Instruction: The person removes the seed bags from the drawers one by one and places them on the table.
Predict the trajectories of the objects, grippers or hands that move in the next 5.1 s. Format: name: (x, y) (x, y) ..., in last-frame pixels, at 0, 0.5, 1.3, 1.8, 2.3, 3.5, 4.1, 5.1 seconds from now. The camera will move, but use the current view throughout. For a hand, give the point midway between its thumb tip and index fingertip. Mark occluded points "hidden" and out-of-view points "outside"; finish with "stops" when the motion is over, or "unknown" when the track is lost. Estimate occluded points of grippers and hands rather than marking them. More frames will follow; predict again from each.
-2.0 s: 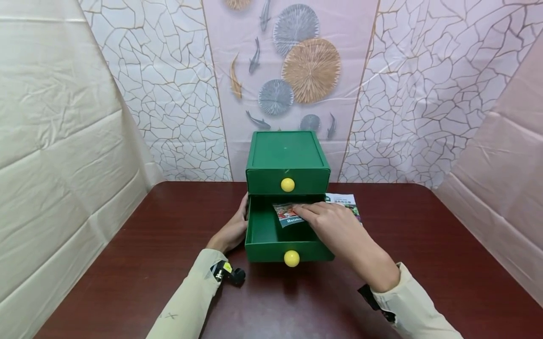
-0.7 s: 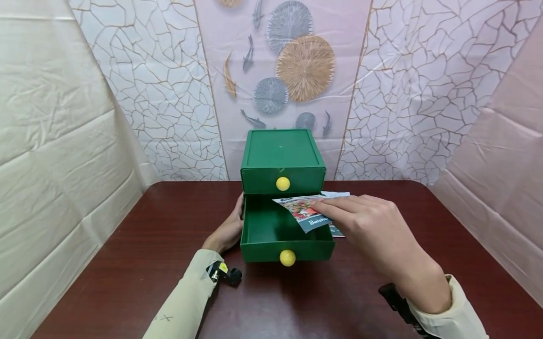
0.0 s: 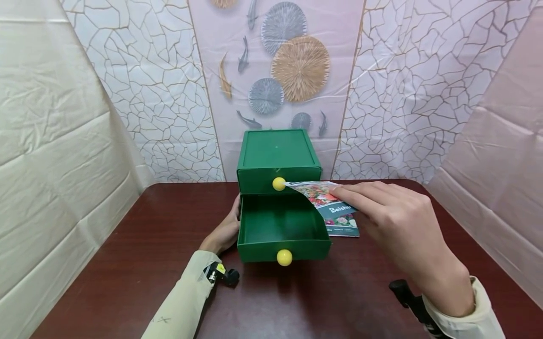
seed bag with pink and orange flowers: (323, 198) (340, 180) (346, 169) (347, 170) (339, 178) (334, 199) (334, 210) (335, 211)
right hand: (354, 194) (365, 177) (368, 167) (366, 168) (355, 178) (345, 202) (340, 214) (336, 223)

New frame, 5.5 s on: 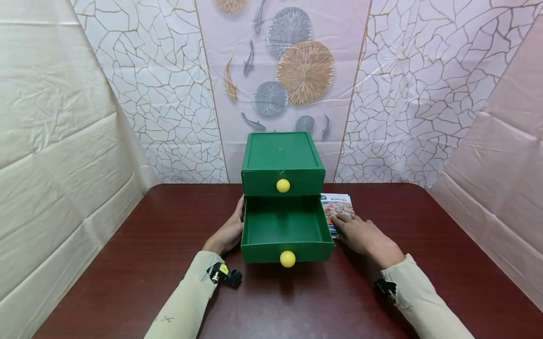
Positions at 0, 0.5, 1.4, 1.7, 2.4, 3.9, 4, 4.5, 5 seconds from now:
right hand: (338, 227) (338, 227) (341, 219) (345, 210) (340, 197) (307, 230) (303, 234) (289, 249) (284, 259)

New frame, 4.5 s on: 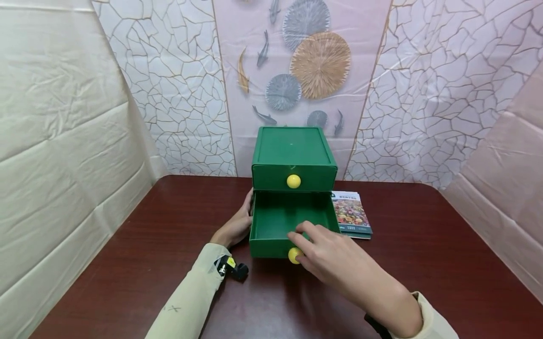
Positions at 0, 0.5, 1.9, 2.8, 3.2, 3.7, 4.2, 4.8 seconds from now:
green drawer with yellow knob: (294, 234) (295, 233) (296, 233) (294, 226) (295, 223) (296, 220) (295, 217) (294, 214)
right hand: (298, 246) (293, 256) (301, 257) (297, 249) (298, 244) (299, 240) (298, 236) (297, 227)

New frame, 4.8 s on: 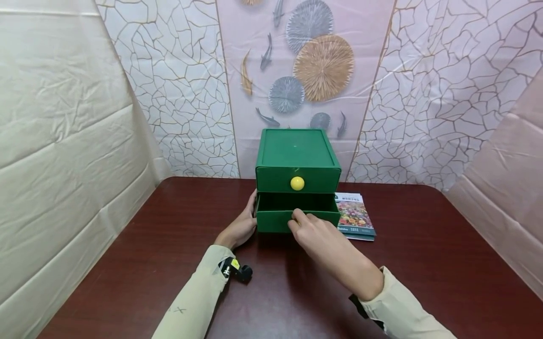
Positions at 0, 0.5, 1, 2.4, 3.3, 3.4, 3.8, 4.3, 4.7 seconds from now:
green drawer with yellow knob: (298, 216) (297, 212) (296, 208) (296, 202) stops
left hand: (269, 201) (270, 201) (271, 201) (271, 199) (265, 190) (264, 188) (268, 182) (273, 182) (273, 181)
right hand: (301, 229) (298, 224) (298, 218) (296, 210) (296, 210) (296, 210) (296, 210) (301, 219) (299, 230)

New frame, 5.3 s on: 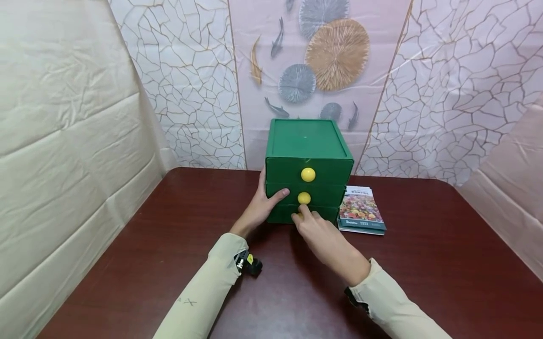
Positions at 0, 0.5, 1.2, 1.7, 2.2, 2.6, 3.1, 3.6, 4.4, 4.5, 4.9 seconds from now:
green drawer with yellow knob: (301, 215) (302, 215) (302, 217) (303, 218) (303, 220) (303, 222) (303, 225) (305, 228) (305, 231) stops
right hand: (305, 223) (304, 223) (303, 223) (302, 225) (303, 228) (304, 231) (306, 237) (305, 241) (306, 245) stops

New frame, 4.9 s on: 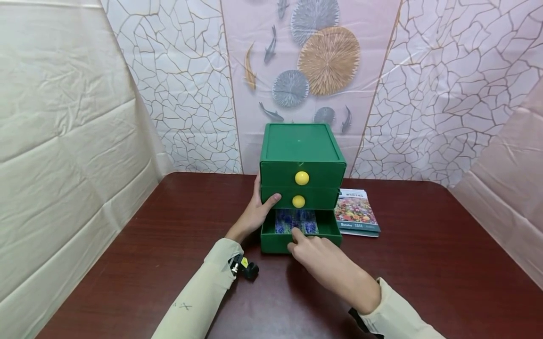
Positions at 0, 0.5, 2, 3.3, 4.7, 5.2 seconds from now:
green drawer with yellow knob: (300, 236) (301, 238) (303, 249) (302, 254) stops
right hand: (302, 250) (302, 254) (301, 274) (297, 275) (301, 254) (301, 251)

